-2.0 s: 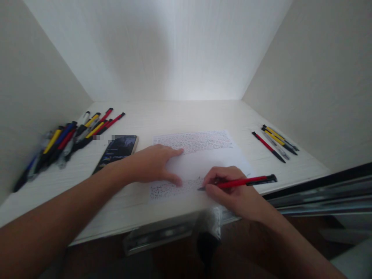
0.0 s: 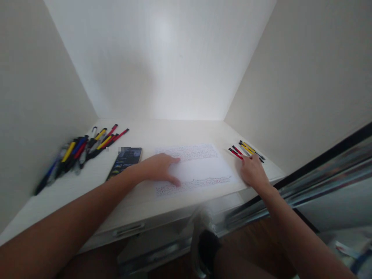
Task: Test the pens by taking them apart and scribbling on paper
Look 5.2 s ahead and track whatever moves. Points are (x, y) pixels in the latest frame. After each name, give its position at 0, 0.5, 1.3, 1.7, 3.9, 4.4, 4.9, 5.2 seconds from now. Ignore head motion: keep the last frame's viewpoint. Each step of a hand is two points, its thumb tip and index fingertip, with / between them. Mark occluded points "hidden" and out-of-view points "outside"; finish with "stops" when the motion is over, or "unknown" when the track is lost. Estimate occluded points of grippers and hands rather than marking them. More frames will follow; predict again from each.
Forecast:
red pen with black grip: (239, 157) (241, 151) (242, 147) (242, 147) (243, 148) stops
left hand: (181, 186)/(180, 162) (182, 186)/(179, 160) (154, 142)/(147, 143) (103, 137)/(94, 137) (90, 157)/(86, 153) unknown
right hand: (243, 160)/(242, 161) (245, 154)/(246, 154) (245, 149)/(248, 150) (247, 148)/(251, 151) (246, 149)/(250, 156) unknown

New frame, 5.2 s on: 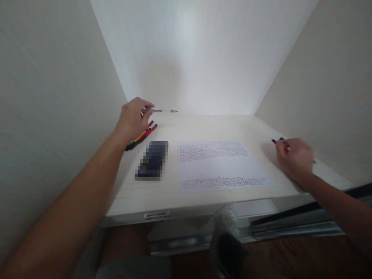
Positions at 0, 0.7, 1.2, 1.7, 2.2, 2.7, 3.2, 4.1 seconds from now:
clear pen barrel: (158, 111) (213, 143) (226, 152) (226, 156) (228, 155) (227, 153) (220, 150) (218, 154)
left hand: (155, 111)/(154, 109) (204, 146)/(205, 145) (218, 164)/(202, 163) (219, 163)/(206, 168) (219, 159)/(207, 170) (214, 151)/(205, 165) (212, 149)/(210, 151) (213, 150)/(210, 154)
right hand: (276, 141)/(277, 145) (230, 135)/(229, 140) (237, 138)/(231, 149) (236, 146)/(230, 153) (238, 145)/(232, 151) (239, 147)/(235, 149) (234, 149)/(231, 153) (225, 159)/(225, 157)

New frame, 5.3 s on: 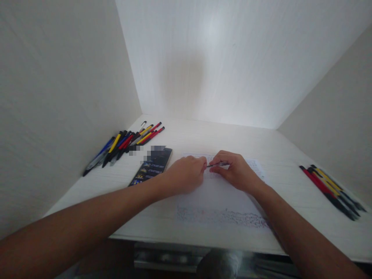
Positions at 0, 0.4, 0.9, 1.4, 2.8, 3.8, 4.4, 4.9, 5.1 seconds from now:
clear pen barrel: (217, 164) (224, 164) (234, 160) (238, 152) hidden hidden hidden hidden hidden
thin ink refill: hidden hidden hidden hidden (225, 151) (233, 156) (235, 155) (231, 159) (232, 159)
left hand: (203, 165)/(201, 170) (197, 167)/(205, 166) (195, 166)/(198, 165) (195, 167)/(200, 165) (194, 164)/(196, 166) (198, 166)/(195, 170) (214, 193)/(207, 189) (218, 201)/(207, 192) (217, 201)/(207, 192)
right hand: (212, 167)/(211, 167) (217, 164)/(215, 165) (227, 161)/(223, 161) (229, 155)/(230, 153) (228, 148)/(230, 151) (234, 145)/(234, 149) (229, 145)/(229, 160) (225, 150)/(224, 163) (224, 152)/(224, 164)

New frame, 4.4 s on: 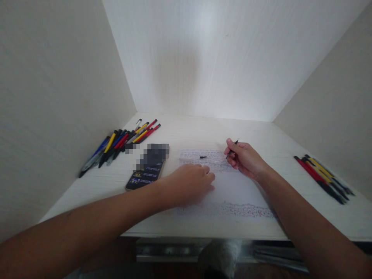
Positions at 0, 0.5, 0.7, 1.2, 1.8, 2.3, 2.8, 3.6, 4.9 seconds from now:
thin ink refill: (232, 149) (228, 153) (229, 152) (228, 154) (239, 168) stops
left hand: (213, 187)/(206, 184) (216, 194)/(206, 186) (216, 194)/(205, 186) (217, 200)/(204, 187) (215, 203)/(202, 188) stops
right hand: (225, 139)/(226, 154) (222, 144)/(221, 157) (221, 146)/(221, 158) (222, 149)/(221, 157) (229, 173)/(227, 172) (229, 173)/(230, 171) (228, 173)/(229, 173) stops

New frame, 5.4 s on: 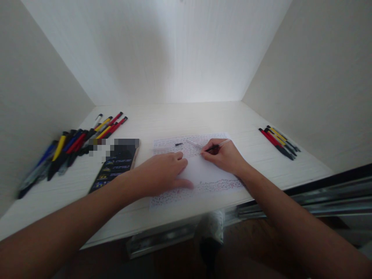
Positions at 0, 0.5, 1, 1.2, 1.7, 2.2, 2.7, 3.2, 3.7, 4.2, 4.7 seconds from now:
thin ink refill: (213, 148) (215, 147) (215, 147) (215, 147) (218, 146) (217, 142) (216, 140) (211, 162) (208, 176) (210, 181) (211, 182)
left hand: (192, 185)/(177, 176) (193, 185)/(178, 176) (193, 185)/(177, 176) (193, 185)/(177, 176) (194, 187)/(179, 174) (192, 175)/(183, 172) stops
right hand: (203, 154)/(203, 155) (203, 154)/(204, 155) (204, 154)/(204, 155) (204, 154)/(204, 155) (204, 152)/(206, 153) (203, 147)/(207, 147) (204, 144)/(210, 143) (199, 168)/(201, 168) (194, 187)/(198, 190) (196, 193)/(200, 197) (197, 193)/(200, 197)

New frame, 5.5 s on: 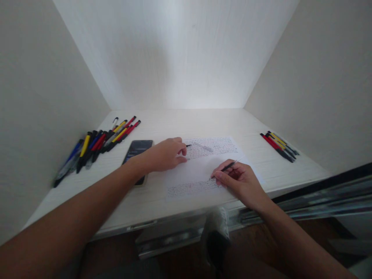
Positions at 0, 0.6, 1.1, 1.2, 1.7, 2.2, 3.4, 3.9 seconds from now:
thin ink refill: (225, 169) (233, 160) (233, 161) (233, 162) (231, 167) (231, 164) stops
left hand: (186, 157)/(184, 157) (208, 165)/(207, 170) (207, 165)/(207, 169) (207, 164)/(206, 169) (211, 166)/(208, 170) (212, 165)/(210, 167) (203, 162)/(203, 164) (203, 163)/(207, 164)
right hand: (215, 173)/(217, 175) (223, 161)/(222, 162) (221, 163)/(222, 163) (221, 163)/(221, 164) (216, 170)/(217, 168) (218, 167)/(219, 165) (222, 163)/(223, 162) (221, 165)/(221, 163)

